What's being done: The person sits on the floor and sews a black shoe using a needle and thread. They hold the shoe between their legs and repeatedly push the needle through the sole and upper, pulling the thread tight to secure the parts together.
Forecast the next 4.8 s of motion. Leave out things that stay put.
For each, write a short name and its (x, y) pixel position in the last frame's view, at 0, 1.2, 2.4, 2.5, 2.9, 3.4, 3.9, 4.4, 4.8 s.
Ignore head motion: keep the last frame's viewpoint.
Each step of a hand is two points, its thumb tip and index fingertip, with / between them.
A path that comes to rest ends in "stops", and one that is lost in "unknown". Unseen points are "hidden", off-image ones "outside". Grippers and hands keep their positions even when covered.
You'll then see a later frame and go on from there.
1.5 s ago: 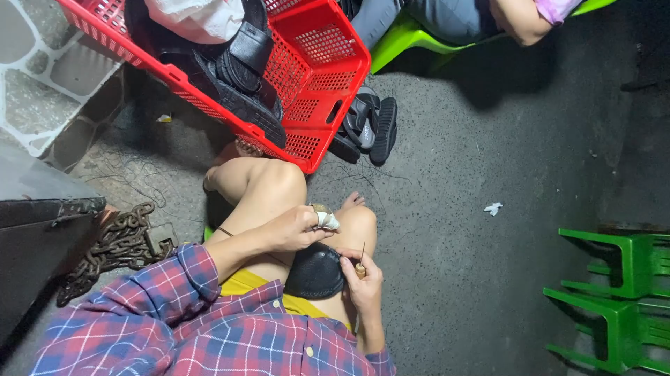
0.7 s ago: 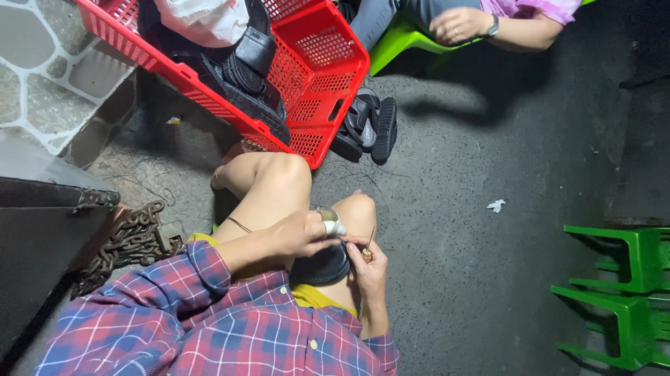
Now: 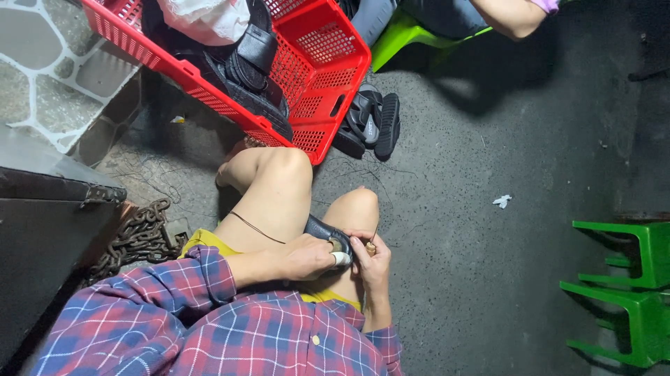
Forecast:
black sewing thread: (258, 229) (270, 214) (273, 232) (273, 235) (268, 217) stops
left hand: (328, 269)/(325, 265) (230, 181)/(228, 168) (240, 219)/(220, 197) (382, 202)/(381, 188) (348, 280)/(334, 266) (342, 278)/(328, 266) (346, 274)/(342, 266) (344, 273)/(339, 265) (346, 275)/(350, 271)

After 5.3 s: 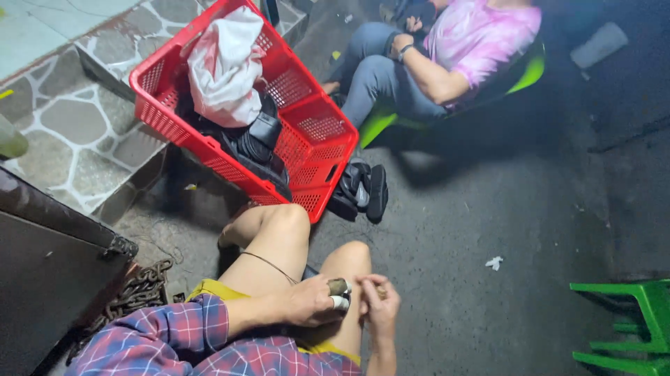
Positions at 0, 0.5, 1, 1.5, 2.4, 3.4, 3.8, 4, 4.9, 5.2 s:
wooden-handled sewing awl: (381, 291) (385, 276) (384, 274) (382, 274) (378, 289) hidden hidden hidden hidden hidden
left hand: (346, 316)/(343, 308) (345, 307)/(324, 296) (345, 304)/(330, 295) (341, 304)/(343, 293) (338, 309)/(341, 295) (336, 283)/(347, 276) (329, 324)/(352, 283) (329, 324)/(352, 282) (331, 318)/(350, 286) (333, 315)/(348, 284)
right hand: (366, 280)/(362, 280) (374, 266)/(376, 264) (372, 268)/(372, 267) (371, 268)/(370, 270) (370, 285)/(373, 271) (357, 329)/(354, 309) (349, 334)/(342, 315) (349, 337)/(342, 314) (352, 328)/(338, 311) (347, 327)/(337, 311)

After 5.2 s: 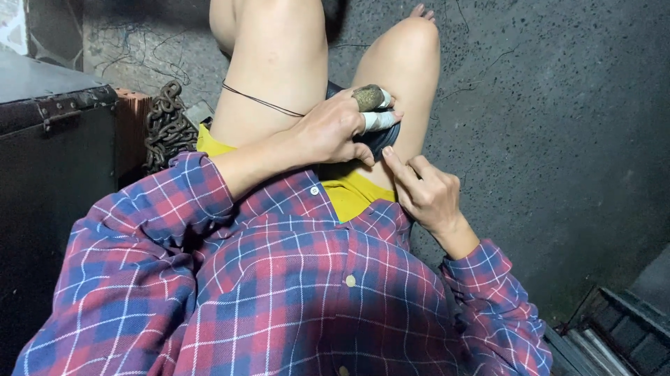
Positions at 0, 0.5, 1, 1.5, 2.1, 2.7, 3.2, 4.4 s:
wooden-handled sewing awl: hidden hidden (409, 172) (422, 180) (437, 189) (409, 198) (383, 176) (417, 164)
black sewing thread: (265, 102) (265, 112) (258, 107) (260, 114) (278, 112) (277, 103) (275, 103) (276, 79)
left hand: (377, 166)/(398, 120) (374, 164)/(391, 121) (354, 172)/(342, 161) (360, 147)/(362, 145) (372, 139)/(379, 124) (382, 170)/(371, 166) (375, 152)/(372, 158) (424, 25)/(416, 39)
right hand: (399, 173)/(384, 155) (391, 168)/(382, 155) (395, 170)/(385, 158) (395, 168)/(386, 153) (445, 205)/(426, 183) (384, 185)/(387, 184) (392, 183)/(385, 173) (385, 161)/(390, 165)

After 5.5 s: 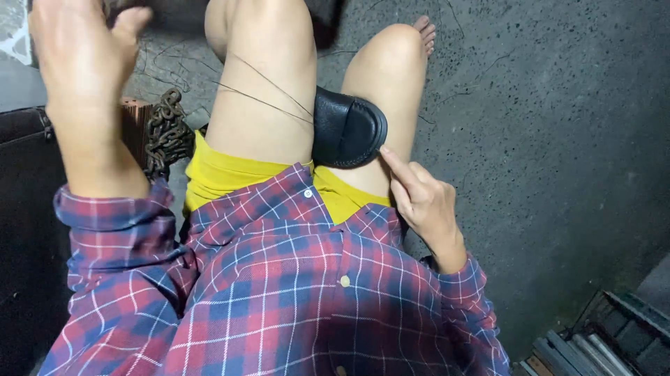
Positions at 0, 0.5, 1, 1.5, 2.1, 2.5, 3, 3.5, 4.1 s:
black slide sandal: (349, 128) (345, 136) (341, 134) (338, 130) (341, 110) (346, 114) stops
wooden-handled sewing awl: hidden hidden hidden hidden hidden (370, 148) (438, 194) (397, 199) (383, 170)
black sewing thread: (272, 92) (257, 83) (260, 78) (258, 79) (256, 112) (252, 113) (257, 117) stops
left hand: (155, 9)/outside (368, 134)/(375, 106) (372, 138)/(377, 116) (375, 134)/(368, 115) (364, 168)/(362, 169) (356, 159)/(349, 144) (348, 165)/(347, 151) (370, 169)/(347, 170) (359, 158)/(354, 167)
right hand: (400, 176)/(388, 152) (397, 174)/(382, 150) (395, 163)/(375, 148) (384, 157)/(374, 146) (388, 163)/(376, 154) (392, 170)/(376, 156) (421, 193)/(417, 166) (368, 187)/(371, 189) (386, 178)/(385, 172)

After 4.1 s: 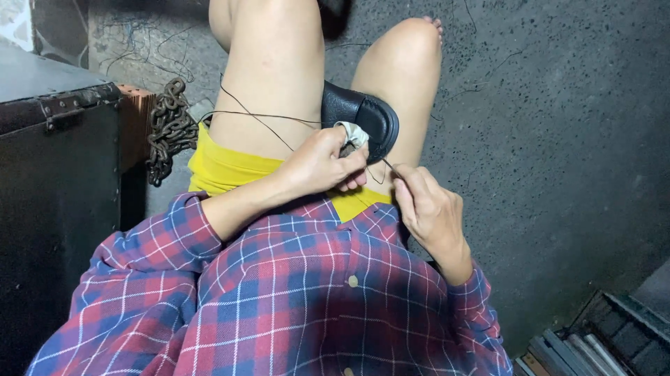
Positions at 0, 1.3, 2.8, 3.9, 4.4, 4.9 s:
black slide sandal: (361, 119) (361, 119) (361, 119) (351, 128) (345, 152) (357, 143)
wooden-handled sewing awl: (395, 171) (430, 157) hidden hidden hidden (381, 171)
black sewing thread: (264, 116) (264, 116) (297, 105) (262, 79) (262, 79) (266, 92)
left hand: (370, 158)/(365, 167) (380, 70)/(377, 80) (319, 34)/(319, 8) (390, 138)/(367, 114) (380, 167)/(364, 143) (341, 175)/(335, 171)
right hand: (397, 179)/(396, 174) (398, 155)/(401, 156) (416, 171)/(400, 146) (408, 170)/(388, 153) (384, 194)/(373, 180) (390, 191)/(383, 178)

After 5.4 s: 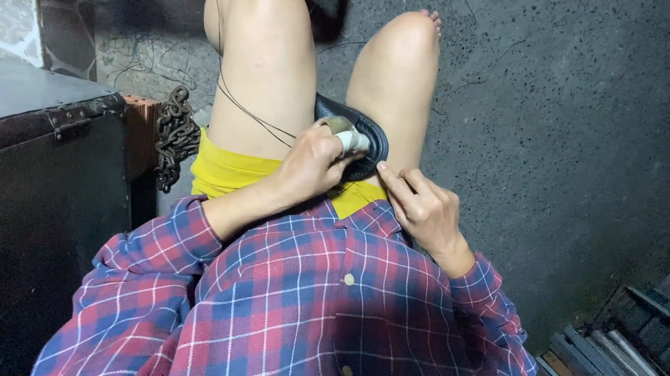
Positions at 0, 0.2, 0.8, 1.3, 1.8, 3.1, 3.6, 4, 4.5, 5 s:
wooden-handled sewing awl: (380, 167) (378, 165) (430, 201) (419, 206) (391, 188) (419, 169) (421, 173) (415, 171) (443, 186) hidden
black sewing thread: (255, 118) (259, 120) (263, 122) (268, 126) (265, 126) (267, 108) (238, 71) (280, 49) (271, 80) hidden
left hand: (361, 159)/(359, 157) (367, 159)/(360, 154) (363, 153)/(370, 135) (367, 193)/(367, 193) (361, 188)/(360, 198) (332, 163)/(330, 156) (331, 68)/(335, 83) outside/(427, 5) (390, 182)/(390, 176) unknown
right hand: (389, 184)/(380, 171) (389, 184)/(379, 170) (451, 218)/(431, 196) (384, 199)/(386, 196) (391, 201)/(392, 192) (390, 168)/(394, 169) (389, 170)/(389, 171) (386, 164)/(386, 165) (413, 181)/(411, 178) (409, 187)/(394, 162)

